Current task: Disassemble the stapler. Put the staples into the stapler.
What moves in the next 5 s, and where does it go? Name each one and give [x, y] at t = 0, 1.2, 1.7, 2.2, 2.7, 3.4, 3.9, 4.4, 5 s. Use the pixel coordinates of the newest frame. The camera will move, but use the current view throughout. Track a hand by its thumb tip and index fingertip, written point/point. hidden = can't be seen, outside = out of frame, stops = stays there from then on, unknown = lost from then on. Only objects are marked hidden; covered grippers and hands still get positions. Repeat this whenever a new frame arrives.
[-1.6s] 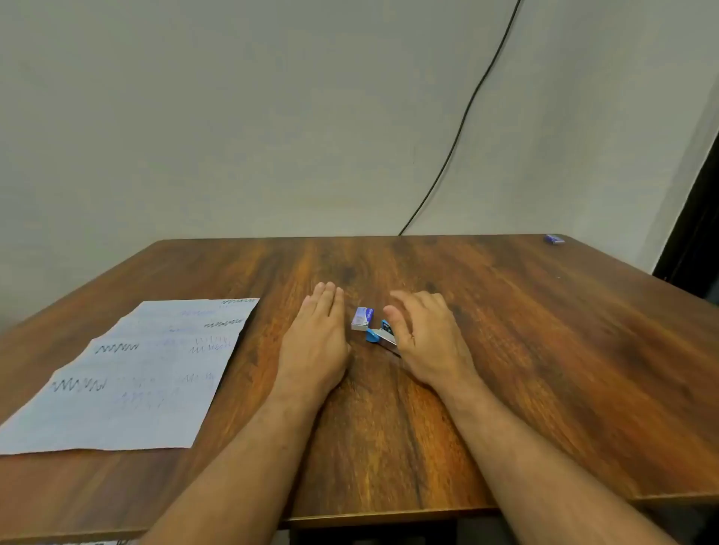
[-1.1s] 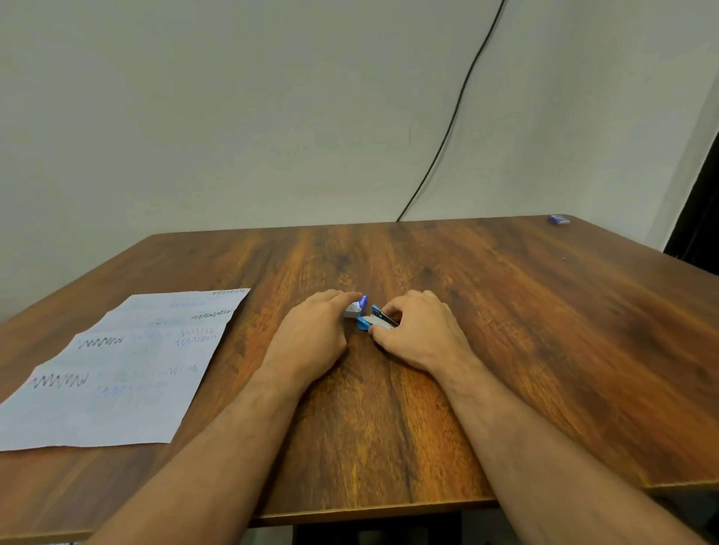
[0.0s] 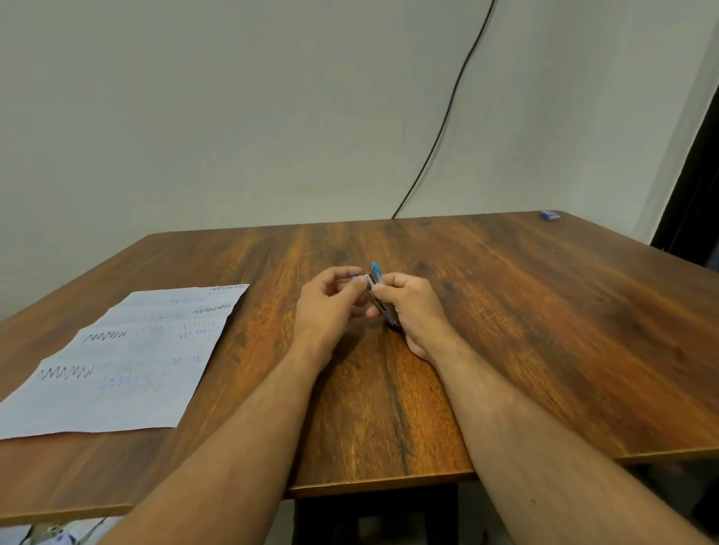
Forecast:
small blue and metal stapler: [381, 294] [389, 299] [371, 303] [387, 307] [388, 308] [387, 312] [367, 312] [363, 311] [372, 307]
left hand: [361, 278]/[362, 271] [345, 309]/[367, 287] [363, 281]/[366, 269] [351, 293]/[358, 290] [342, 306]/[348, 299] [341, 320]/[350, 309] [349, 316]/[353, 308] [354, 314]/[356, 309] [348, 306]/[351, 300]
right hand: [374, 287]/[363, 288] [395, 279]/[385, 274] [371, 292]/[368, 275] [390, 282]/[393, 266] [410, 289]/[421, 262] [416, 299]/[405, 298] [358, 297]/[362, 299] [369, 304]/[366, 307] [389, 295]/[380, 304]

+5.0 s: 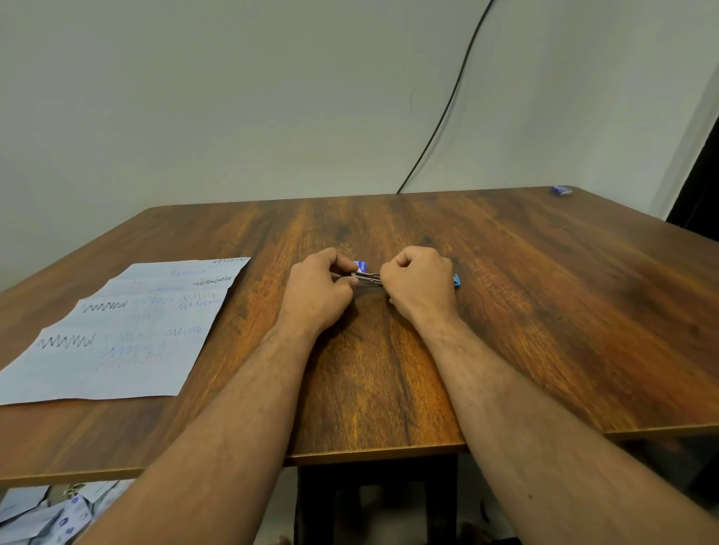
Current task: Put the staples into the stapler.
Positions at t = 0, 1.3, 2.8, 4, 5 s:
left hand: [352, 278]/[355, 272] [344, 271]/[339, 237] [343, 259]/[339, 233] [339, 267]/[346, 255] [351, 279]/[355, 262]
right hand: [394, 267]/[385, 276] [386, 274]/[347, 260] [389, 272]/[355, 252] [390, 277]/[355, 263] [392, 269]/[385, 257]

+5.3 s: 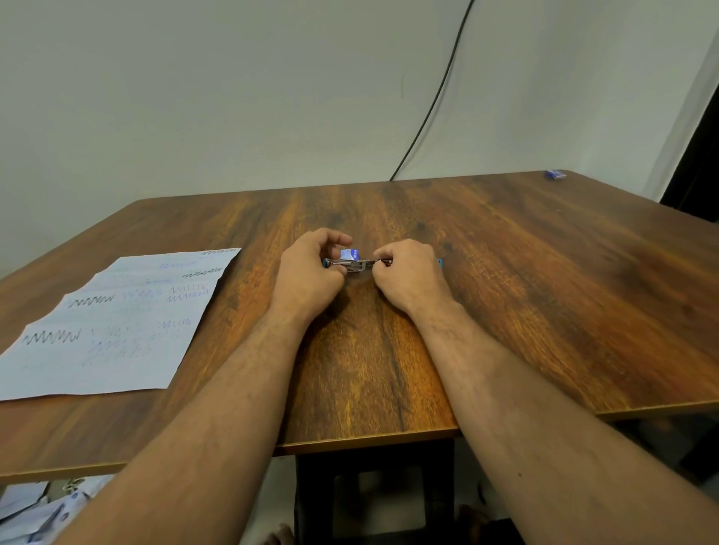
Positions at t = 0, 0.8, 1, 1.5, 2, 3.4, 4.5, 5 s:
small blue and metal stapler: [365, 265] [365, 249] [361, 243] [367, 231] [371, 240] [390, 272] [381, 277] [380, 275]
left hand: [338, 272]/[349, 244] [358, 263]/[357, 248] [352, 251]/[359, 240] [345, 250]/[342, 211] [346, 248]/[351, 235] [360, 256]/[360, 261] [367, 261]/[370, 266] [339, 253]/[352, 240]
right hand: [383, 261]/[373, 256] [372, 249]/[366, 235] [370, 244]/[364, 233] [377, 234]/[369, 218] [378, 240]/[373, 226] [443, 254]/[422, 238] [404, 266]/[386, 267] [406, 260]/[395, 249]

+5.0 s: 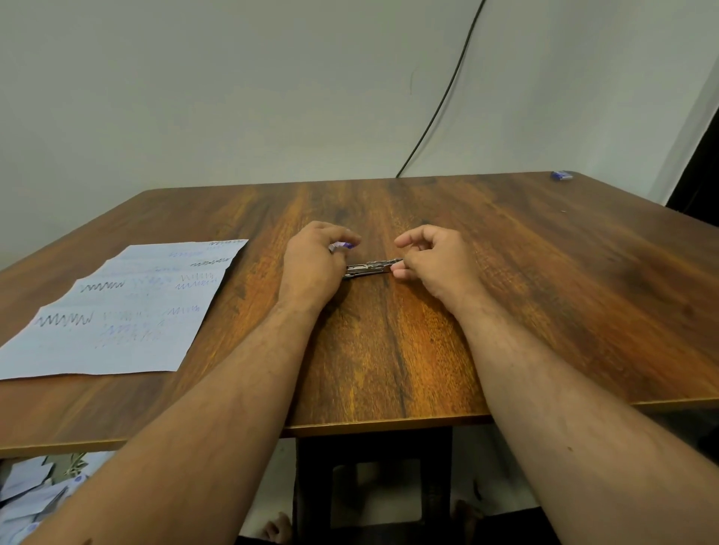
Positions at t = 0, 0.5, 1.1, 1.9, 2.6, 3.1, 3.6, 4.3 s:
small blue staple box: [342, 245] [367, 231] [383, 236] [375, 241] [371, 232] [364, 232] [361, 239] [362, 240]
left hand: [343, 247]/[356, 234] [363, 244]/[359, 216] [368, 250]/[377, 227] [359, 252]/[372, 234] [358, 233]/[351, 227] [363, 234]/[347, 222] [352, 238]/[352, 232] [349, 235]/[356, 232]
right hand: [408, 255]/[397, 244] [424, 253]/[402, 249] [402, 224]/[390, 244] [395, 222]/[389, 248] [394, 246]/[391, 266] [390, 247]/[387, 267] [434, 254]/[415, 239] [410, 248]/[409, 236]

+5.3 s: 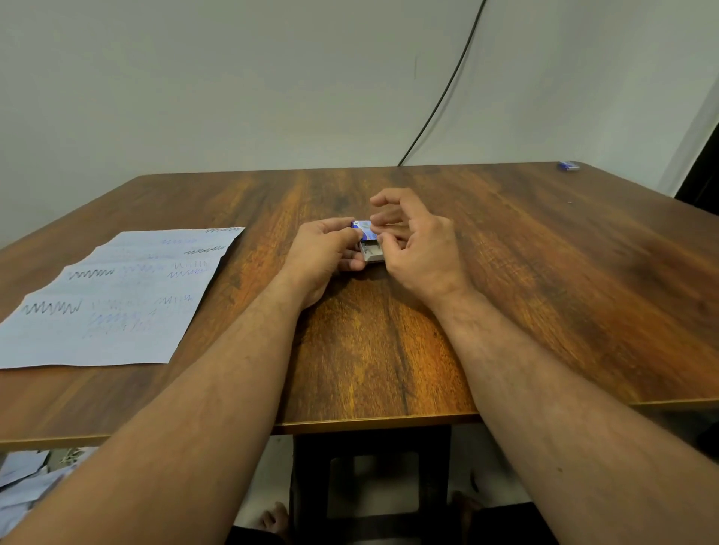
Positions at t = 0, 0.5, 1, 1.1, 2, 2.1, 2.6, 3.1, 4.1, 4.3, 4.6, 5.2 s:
small blue staple box: [366, 237] [366, 239] [364, 234] [364, 234] [364, 235] [365, 235] [366, 236] [358, 226] [348, 219] [353, 216] [356, 213] [365, 217]
left hand: [356, 236]/[359, 228] [358, 236]/[362, 228] [356, 235]/[358, 224] [356, 235]/[360, 225] [357, 235]/[356, 223] [356, 235]/[355, 223] [358, 240]/[353, 225] [349, 228]/[341, 212] [342, 218]/[331, 204] [353, 219]/[342, 198] [366, 245]/[350, 195] [374, 243]/[366, 204]
right hand: [391, 234]/[375, 200] [388, 246]/[369, 202] [382, 240]/[372, 244] [382, 240]/[370, 242] [385, 239]/[372, 238] [384, 239]/[373, 239] [377, 246]/[365, 241] [388, 217]/[378, 215] [375, 230]/[376, 225] [376, 232]/[375, 230] [377, 231]/[376, 227] [377, 226]/[379, 227]

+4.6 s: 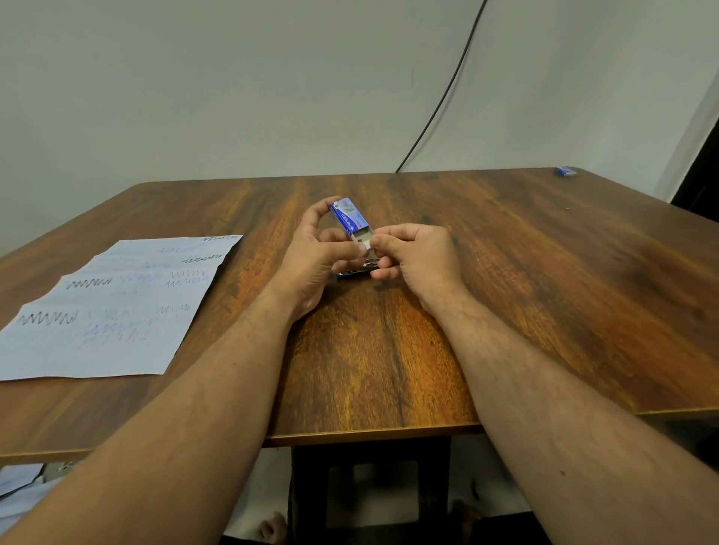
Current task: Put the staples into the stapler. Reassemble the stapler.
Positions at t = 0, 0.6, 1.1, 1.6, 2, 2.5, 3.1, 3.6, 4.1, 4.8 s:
small blue and metal stapler: [366, 269] [366, 269] [366, 269] [376, 265] [378, 263] [388, 258] [380, 257] [378, 259] [386, 262] [379, 259]
small blue staple box: [353, 221] [362, 225] [340, 241] [350, 243] [359, 245] hidden hidden hidden hidden hidden
left hand: [363, 253]/[347, 203] [371, 251]/[363, 212] [356, 241]/[340, 248] [355, 266]/[358, 260] [349, 267]/[364, 254] [361, 262]/[362, 235] [375, 262]/[373, 250] [370, 269]/[371, 257] [363, 264]/[367, 252] [358, 259]/[364, 248]
right hand: [373, 239]/[373, 235] [374, 234]/[375, 235] [389, 240]/[384, 226] [403, 243]/[394, 234] [387, 242]/[379, 253] [361, 244]/[370, 255] [385, 255]/[372, 255] [396, 251]/[383, 257] [419, 237]/[402, 245] [383, 241]/[372, 239]

